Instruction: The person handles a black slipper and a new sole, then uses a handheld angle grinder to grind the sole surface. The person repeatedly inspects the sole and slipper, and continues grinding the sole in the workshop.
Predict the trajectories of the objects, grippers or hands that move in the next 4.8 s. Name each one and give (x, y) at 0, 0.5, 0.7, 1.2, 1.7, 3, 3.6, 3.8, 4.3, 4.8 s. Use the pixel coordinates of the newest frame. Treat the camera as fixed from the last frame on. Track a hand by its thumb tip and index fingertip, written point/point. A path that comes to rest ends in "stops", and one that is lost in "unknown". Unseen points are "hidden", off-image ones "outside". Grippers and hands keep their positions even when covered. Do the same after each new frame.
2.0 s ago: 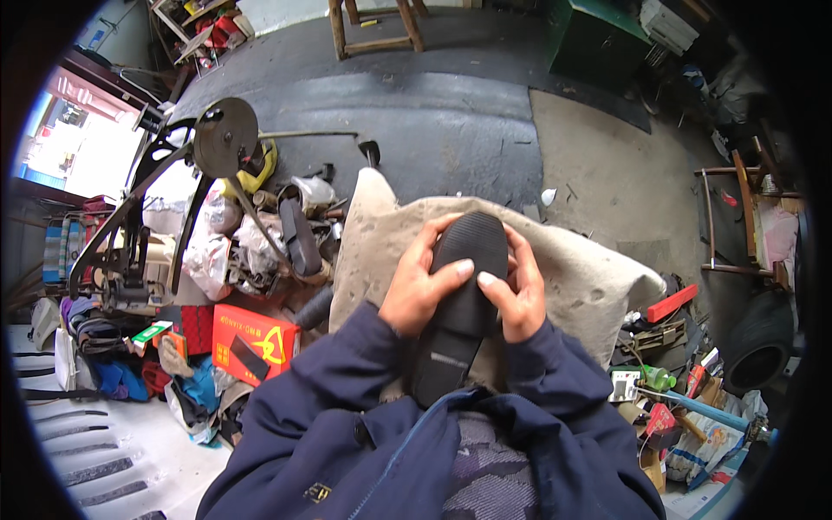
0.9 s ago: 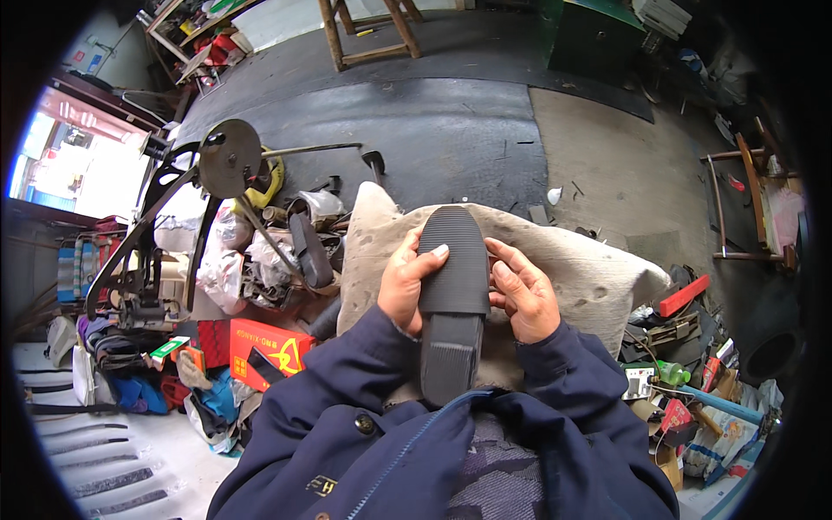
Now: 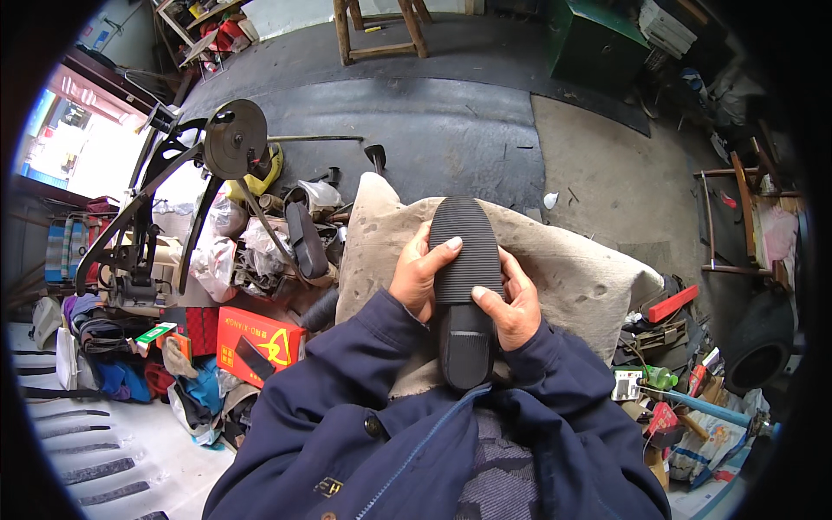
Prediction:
black slipper: (465, 309) (458, 313) (447, 304) (451, 301) (255, 327) (326, 222) (370, 207) (384, 205) (403, 206) (423, 184)
black ribbed rubber half sole: (465, 251) (455, 250) (433, 244) (439, 246) (153, 242) (292, 200) (340, 176) (354, 170) (376, 167) (401, 150)
beige canvas cloth: (526, 276) (526, 276) (526, 276) (501, 302) (465, 295) (303, 238) stops
metal cobbler's last stand: (377, 160) (377, 160) (377, 160) (377, 160) (377, 160) (377, 160) (428, 175) (439, 219) (445, 220) hidden
left hand: (459, 241)/(460, 219) (453, 254)/(457, 227) (422, 246)/(438, 224) (429, 249)/(440, 226) (131, 265)/(141, 205) (282, 198)/(268, 185) (328, 175)/(320, 158) (349, 167)/(337, 153) (367, 164)/(362, 152) (397, 147)/(393, 135)
right hand: (476, 291)/(481, 244) (480, 298)/(487, 252) (626, 309)/(633, 279) (604, 355)/(585, 341) (499, 239)/(472, 239) (387, 219)/(398, 209) (410, 211)/(417, 213) (421, 243)/(419, 241) (422, 263)/(419, 261) (439, 261)/(438, 254)

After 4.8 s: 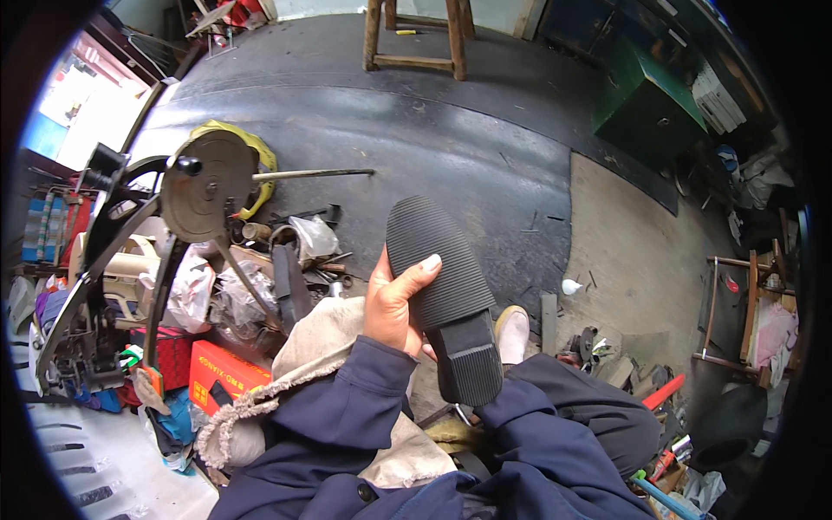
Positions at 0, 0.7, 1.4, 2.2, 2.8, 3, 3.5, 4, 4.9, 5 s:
black slipper: (456, 321) (502, 358) (484, 388) (452, 286) (451, 328) (444, 342) (444, 367) (427, 373) (450, 380) (453, 378)
black ribbed rubber half sole: (435, 263) (506, 299) (544, 331) (556, 321) (535, 323) (522, 330) (507, 356) (481, 381) (479, 346) (472, 340)
left hand: (432, 261)/(427, 232) (507, 286)/(494, 254) (454, 366)/(475, 350) (430, 247)/(442, 238) (420, 331)/(409, 313) (418, 353)/(412, 339) (408, 365)/(443, 357) (411, 373)/(426, 365) (440, 294)/(439, 268) (446, 287)/(438, 262)
right hand: (441, 341)/(439, 330) (478, 375)/(530, 308) (567, 361)/(528, 339) (577, 356)/(546, 333) (553, 348)/(523, 330) (543, 353)/(511, 335) (525, 369)/(497, 340) (496, 369)/(464, 363) (496, 362)/(494, 379) (492, 360)/(492, 377)

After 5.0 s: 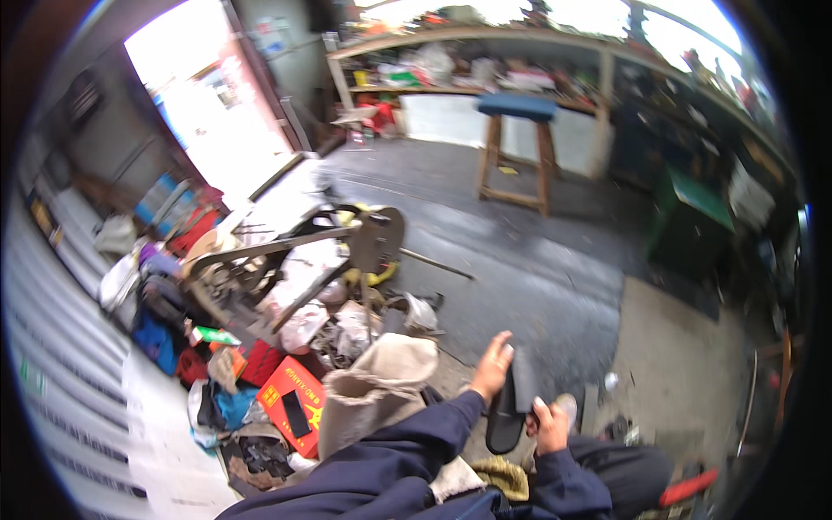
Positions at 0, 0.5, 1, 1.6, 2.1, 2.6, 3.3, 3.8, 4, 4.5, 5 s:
black slipper: (504, 411) (509, 412) (505, 401) (511, 401) stops
black ribbed rubber half sole: (524, 378) (525, 362) (502, 362) (511, 364) stops
red and black angle grinder: (620, 429) (620, 429) (620, 429) (602, 442) (605, 449) (728, 397) (555, 370) (566, 347) (564, 345) (573, 345) (597, 367)
left hand: (512, 347)/(510, 332) (524, 353)/(526, 349) (496, 354)/(476, 327) (474, 358)/(475, 331) (482, 368)/(480, 344) (477, 342)/(472, 319) (520, 455)/(523, 459) (528, 431)/(529, 402) (535, 446)/(540, 417) (540, 446)/(545, 388) (538, 456)/(547, 457)
right hand: (536, 399)/(534, 416) (541, 407)/(533, 414) (638, 478)/(637, 475) (581, 459)/(597, 459) (586, 460)/(598, 459) (706, 394)/(713, 385) (579, 387)/(555, 363) (565, 383)/(584, 355) (572, 391)/(577, 365) (574, 387)/(583, 369) (602, 380)/(600, 375)

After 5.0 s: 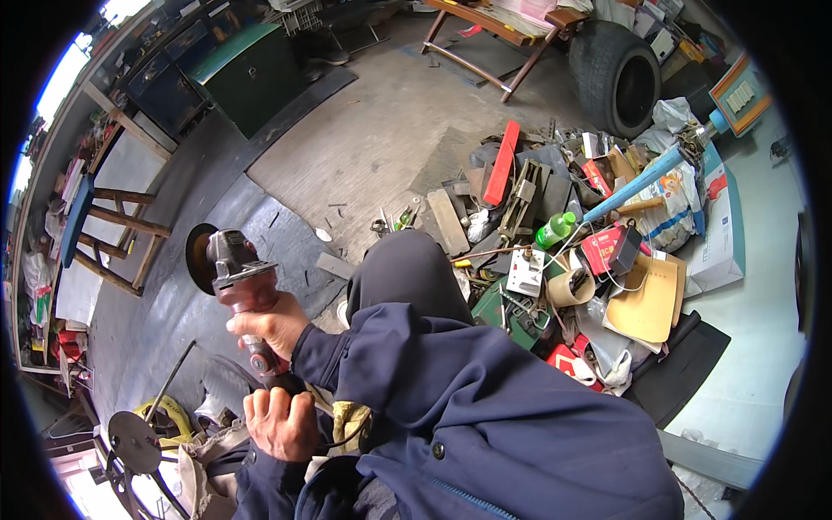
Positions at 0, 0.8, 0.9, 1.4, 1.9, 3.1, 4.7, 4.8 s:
black slipper: (241, 387) (241, 387) (241, 387) (241, 387) (255, 419) (238, 430) (212, 443) (212, 443)
black ribbed rubber half sole: (224, 377) (224, 377) (224, 377) (224, 377) (231, 385) (237, 388) stops
red and black angle grinder: (247, 296) (268, 291) (273, 287) (222, 264) (244, 317) (248, 326) (254, 336) (248, 333)
left hand: (305, 403)/(304, 400) (320, 409)/(313, 398) (289, 406)/(276, 401) (240, 382)/(233, 390) (246, 390)/(218, 376) (248, 394)/(227, 378) stops
right hand: (231, 322)/(235, 315) (250, 316)/(255, 307) (256, 309)/(257, 294) (238, 300)/(220, 270) (268, 336)/(254, 319) (264, 325)/(259, 311) (269, 339)/(266, 324) (265, 337)/(262, 321)

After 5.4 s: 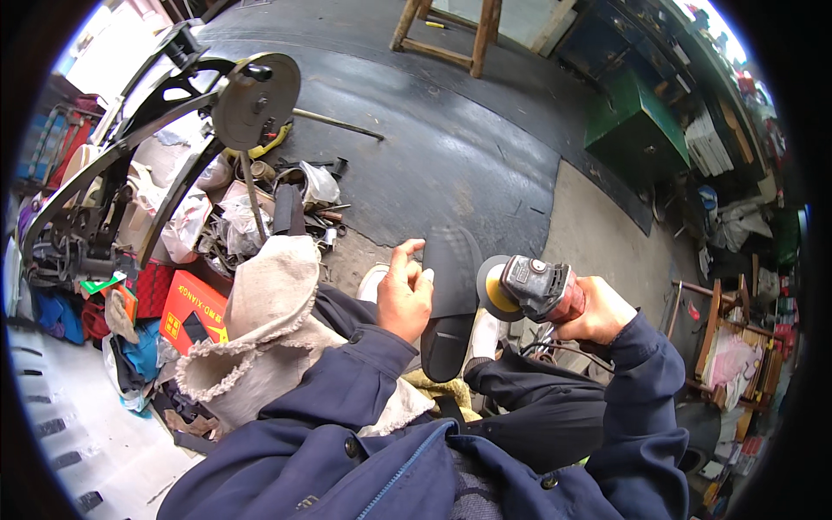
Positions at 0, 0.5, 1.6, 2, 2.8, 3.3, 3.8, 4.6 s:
red and black angle grinder: (546, 291) (514, 282) (537, 269) (520, 289) (536, 322) (533, 325) (521, 309) (540, 334)
left hand: (428, 276)/(425, 245) (433, 280)/(434, 251) (458, 312)/(446, 254) (452, 311)/(444, 250) (443, 304)/(446, 249) (441, 307)/(445, 253) (441, 305)/(445, 250) (435, 300)/(445, 251)
right hand: (557, 338)/(554, 314) (540, 318)/(543, 299) (556, 309)/(561, 288) (552, 326)/(555, 304) (559, 359)/(558, 336) (556, 362)/(555, 342) (548, 347)/(548, 326) (565, 368)/(568, 342)

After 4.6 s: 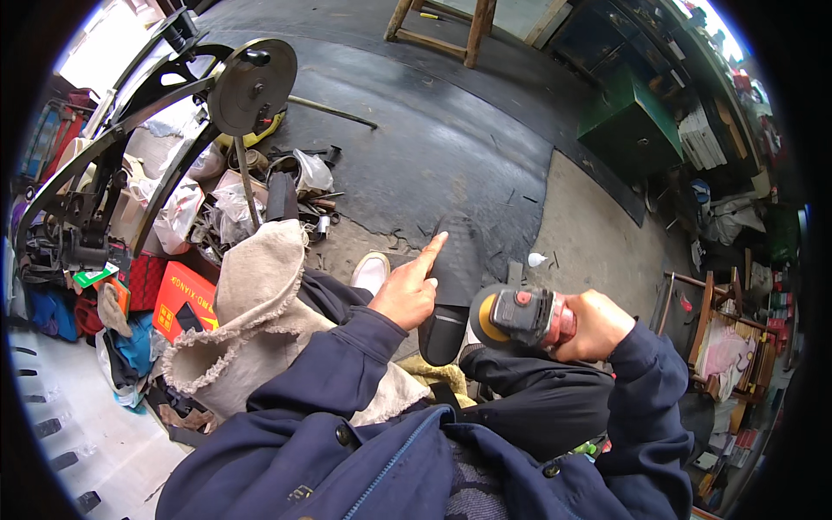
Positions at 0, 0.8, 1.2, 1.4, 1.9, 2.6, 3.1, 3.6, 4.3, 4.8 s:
red and black angle grinder: (536, 318) (565, 309) (564, 309) (553, 295) (524, 279) (545, 298) (539, 296) (541, 300) (516, 275) (536, 292)
left hand: (430, 285)/(440, 236) (446, 263)/(434, 228) (452, 257)/(437, 232) (435, 251)/(432, 235) (439, 274)/(442, 247) (439, 275)/(442, 248) (437, 275)/(438, 248) (439, 271)/(429, 250) (430, 262)/(435, 244) (424, 258)/(432, 239)
right hand: (561, 352)/(564, 327) (577, 349)/(580, 321) (576, 349)/(579, 320) (569, 338)/(570, 309) (549, 314)/(552, 292) (562, 332)/(563, 312) (554, 337)/(553, 319) (557, 339)/(559, 321) (547, 310)/(551, 290) (566, 332)/(564, 305)

